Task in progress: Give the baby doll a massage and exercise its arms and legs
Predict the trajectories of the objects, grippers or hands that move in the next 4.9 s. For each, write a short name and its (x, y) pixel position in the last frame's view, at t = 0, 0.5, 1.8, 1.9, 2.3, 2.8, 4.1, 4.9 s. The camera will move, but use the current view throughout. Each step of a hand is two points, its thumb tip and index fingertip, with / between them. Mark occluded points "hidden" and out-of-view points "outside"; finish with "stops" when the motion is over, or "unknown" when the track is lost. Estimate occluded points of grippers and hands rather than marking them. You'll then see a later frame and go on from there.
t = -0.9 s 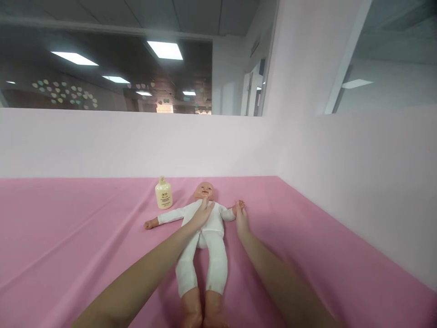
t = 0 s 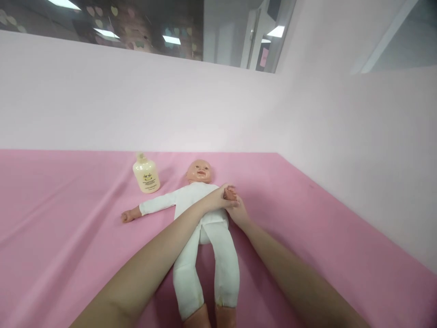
left hand: (239, 205)/(238, 188) (240, 201)/(237, 198) (235, 187)/(237, 194) (235, 187)/(237, 193) (234, 185)/(236, 195) (235, 190)/(238, 192) (233, 186)/(237, 192) (231, 185)/(235, 192)
right hand: (222, 200)/(221, 196) (224, 198)/(221, 193) (232, 192)/(224, 187) (230, 193)/(223, 188) (227, 194)/(222, 189) (234, 191)/(224, 185) (230, 191)/(224, 185) (227, 193)/(222, 186)

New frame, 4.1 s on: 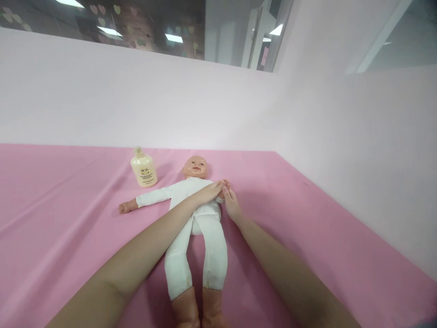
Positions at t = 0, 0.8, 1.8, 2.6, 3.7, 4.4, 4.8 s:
left hand: (227, 181)/(231, 187) (225, 180)/(229, 188) (229, 190)/(230, 189) (226, 182)/(230, 187) stops

